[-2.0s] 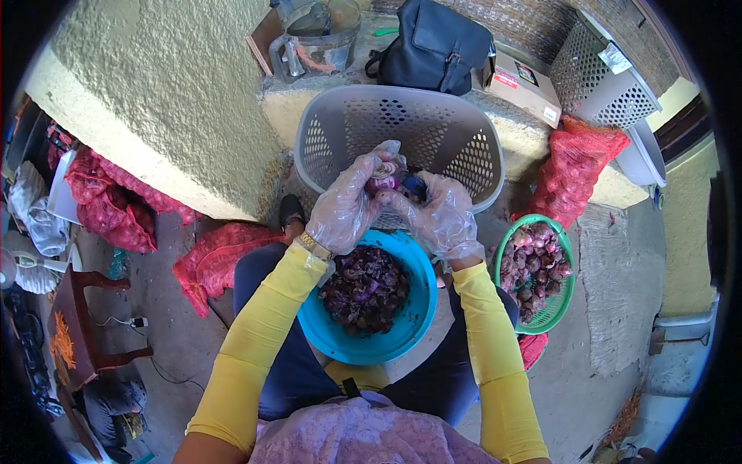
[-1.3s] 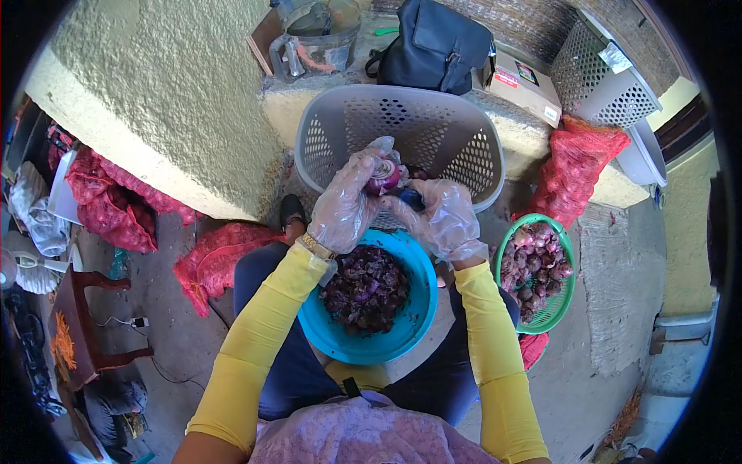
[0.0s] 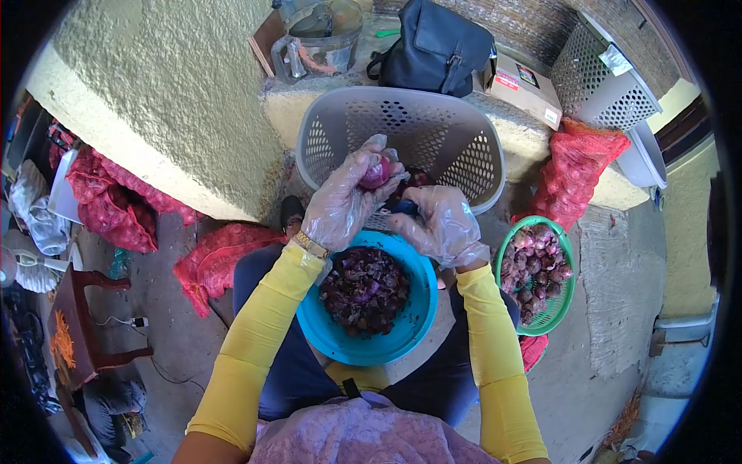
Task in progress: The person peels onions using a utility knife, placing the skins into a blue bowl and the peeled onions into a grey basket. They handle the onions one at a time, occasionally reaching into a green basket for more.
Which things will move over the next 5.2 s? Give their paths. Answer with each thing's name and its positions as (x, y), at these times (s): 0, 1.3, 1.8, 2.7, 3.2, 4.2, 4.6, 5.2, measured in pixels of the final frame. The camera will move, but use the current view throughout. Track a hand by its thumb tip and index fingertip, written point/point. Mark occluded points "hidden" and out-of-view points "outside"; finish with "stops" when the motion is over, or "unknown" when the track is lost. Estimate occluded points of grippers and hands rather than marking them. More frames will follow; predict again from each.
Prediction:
utility knife with dark blue handle: (394, 208) (410, 187) (405, 202) (398, 206) (393, 208) (409, 187) (409, 190) (406, 201)
left hand: (357, 153)/(382, 143) (374, 161)/(394, 150) (367, 156)/(393, 145) (365, 156)/(387, 143) (359, 149)/(379, 136) (372, 161)/(391, 151) (369, 160)/(392, 151) (365, 156)/(389, 146)
right hand: (384, 229)/(407, 215) (396, 192)/(406, 192) (388, 213)/(412, 200) (384, 214)/(400, 198) (384, 229)/(407, 209) (389, 201)/(413, 192) (393, 197)/(399, 190) (388, 220)/(413, 198)

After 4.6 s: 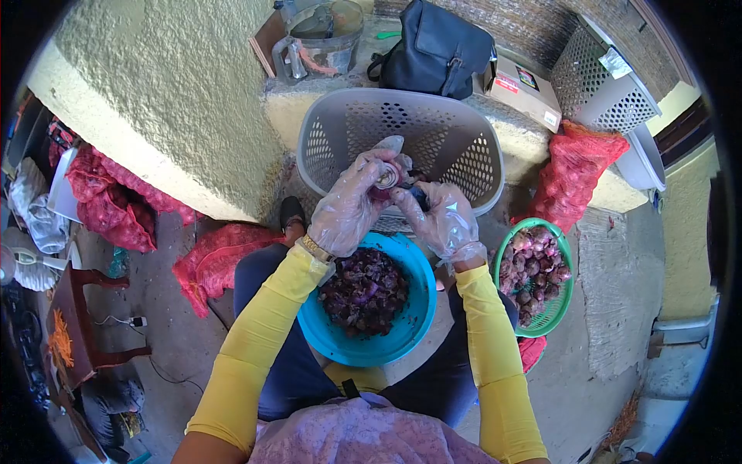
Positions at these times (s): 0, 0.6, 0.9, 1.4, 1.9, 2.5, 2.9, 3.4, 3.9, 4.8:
utility knife with dark blue handle: (409, 191) (406, 203) (405, 201) (407, 199) (411, 192) (406, 201) (411, 195) (410, 192) (403, 206) (411, 192)
left hand: (370, 162)/(392, 153) (366, 157)/(390, 148) (365, 158)/(391, 147) (363, 155)/(390, 146) (371, 161)/(394, 153) (368, 162)/(395, 156) (363, 153)/(400, 153) (367, 155)/(404, 153) (365, 158)/(398, 155) (360, 150)/(407, 157)
right hand: (393, 199)/(399, 191) (388, 222)/(413, 200) (389, 215)/(409, 198) (386, 222)/(410, 194) (393, 207)/(414, 193) (390, 208)/(411, 198) (391, 212)/(411, 187) (392, 206)/(406, 187) (388, 219)/(407, 201) (389, 213)/(413, 187)

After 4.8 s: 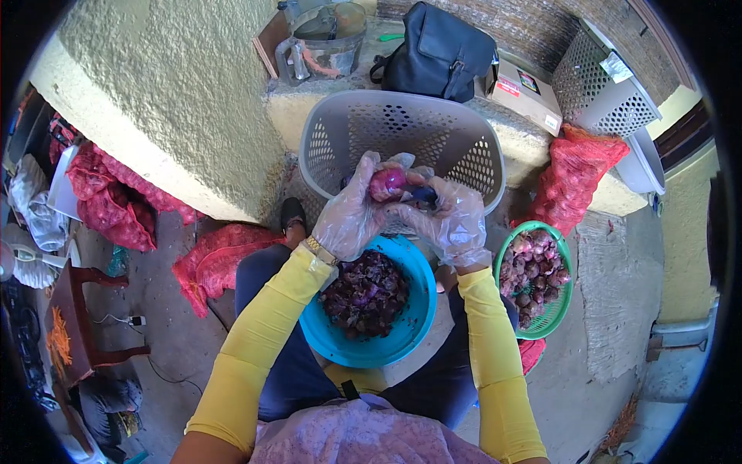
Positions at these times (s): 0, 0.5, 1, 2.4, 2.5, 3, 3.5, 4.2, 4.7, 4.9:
utility knife with dark blue handle: (414, 194) (415, 197) (414, 201) (408, 211) (418, 197) (416, 197) (415, 199) (398, 222) stops
left hand: (364, 151)/(410, 159) (369, 156)/(418, 178) (370, 157)/(416, 179) (372, 157)/(408, 164) (376, 160)/(413, 169) (383, 164)/(418, 181) (379, 167)/(413, 178) (366, 159)/(391, 161) (370, 164)/(387, 163) (370, 163)/(388, 166)
right hand: (392, 214)/(416, 189) (392, 218)/(410, 187) (392, 221)/(409, 192) (390, 231)/(410, 209) (396, 218)/(422, 195) (394, 218)/(422, 197) (397, 215)/(419, 199) (384, 240)/(408, 218) (387, 255)/(405, 222) (388, 252)/(406, 223)

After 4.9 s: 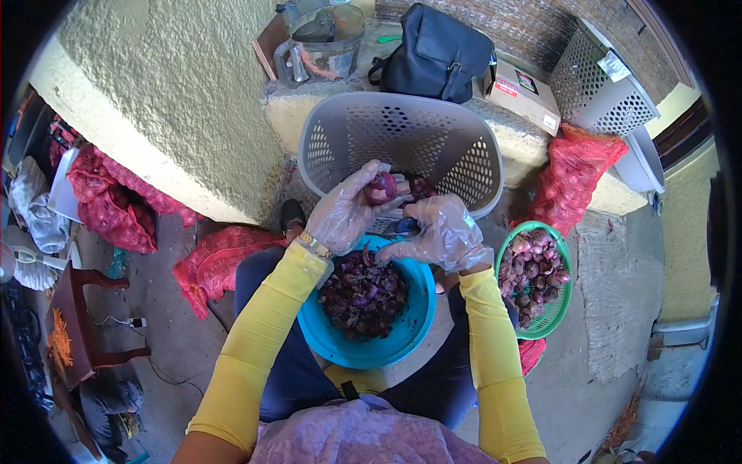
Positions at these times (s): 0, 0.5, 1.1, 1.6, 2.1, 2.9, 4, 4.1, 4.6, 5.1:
peeled purple onion: (380, 188) (385, 194) (387, 194) (386, 196) (378, 190) (385, 179) (383, 191) (383, 189) (400, 195) (394, 201)
utility knife with dark blue handle: (398, 225) (408, 195) (408, 200) (405, 205) (400, 225) (440, 193) (435, 185) (441, 184) (452, 206) (431, 220)
left hand: (368, 164)/(386, 167) (372, 167)/(398, 167) (378, 169)/(403, 172) (374, 168)/(400, 172) (365, 160)/(392, 167) (370, 161)/(395, 167) (369, 168)/(392, 171) (372, 168)/(391, 167) (405, 209)/(407, 179) (400, 217)/(397, 188)
right hand: (386, 252)/(404, 223) (388, 218)/(413, 197) (390, 211)/(405, 191) (393, 215)/(406, 208) (386, 246)/(403, 221) (420, 198)/(437, 197) (436, 205)/(432, 188) (437, 203)/(435, 180) (448, 243)/(461, 199) (426, 249)/(436, 224)

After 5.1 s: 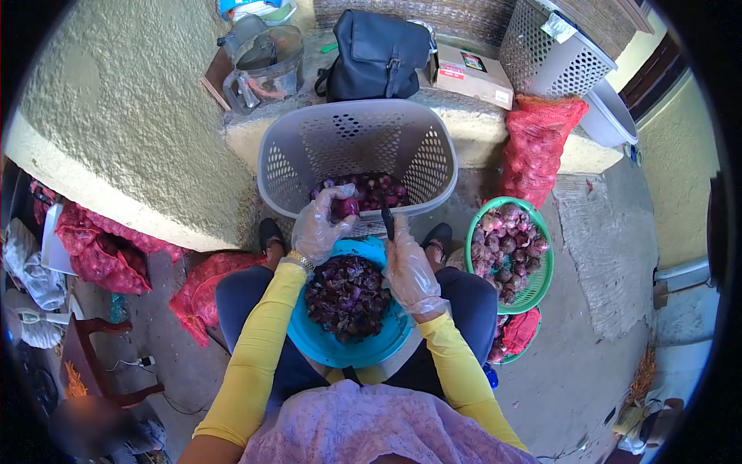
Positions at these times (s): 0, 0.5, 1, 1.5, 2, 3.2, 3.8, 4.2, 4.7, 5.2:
utility knife with dark blue handle: (386, 217) (370, 222) (369, 221) (367, 221) (364, 218) (363, 219) (364, 222) (364, 225) (363, 227) (379, 236)
right hand: (386, 245)/(392, 220) (375, 259)/(382, 221) (374, 251)/(378, 220) (369, 258)/(374, 220) (370, 265)/(375, 215) (365, 268)/(374, 222) (365, 267)/(375, 222) (362, 272)/(376, 225) (361, 273)/(376, 228) (380, 272)/(392, 241)

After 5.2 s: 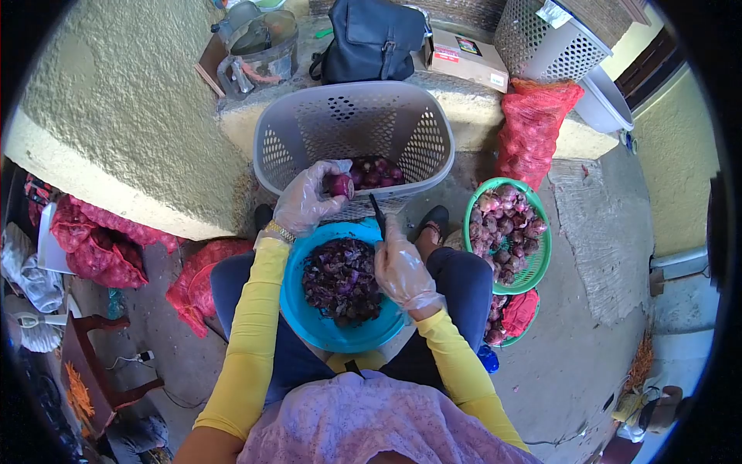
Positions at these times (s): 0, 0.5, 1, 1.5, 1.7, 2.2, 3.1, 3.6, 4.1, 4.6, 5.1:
utility knife with dark blue handle: (378, 213) (378, 192) (387, 189) (374, 198) (379, 201) (382, 230) (492, 200) (496, 204) (468, 165) (398, 170) (396, 187)
unpeeled reddish-brown onion: hidden hidden hidden hidden hidden hidden hidden hidden (438, 189) (358, 187) (341, 189)
left hand: (345, 203)/(341, 175) (352, 206)/(353, 180) (345, 187)/(346, 168) (319, 162)/(322, 161) (319, 161)/(326, 159) (321, 157)/(327, 157) (336, 165)/(343, 166) (338, 167)/(343, 168) (363, 192)/(363, 171) (365, 211)/(363, 173) (338, 205)/(342, 172)
right hand: (380, 250)/(391, 218) (366, 212)/(381, 185) (370, 215)/(386, 195) (386, 221)/(371, 228) (398, 222)/(379, 227) (383, 250)/(385, 252) (478, 216)/(486, 220) (478, 215)/(484, 213) (439, 191)/(445, 190) (360, 193)/(367, 185) (383, 215)/(387, 217)

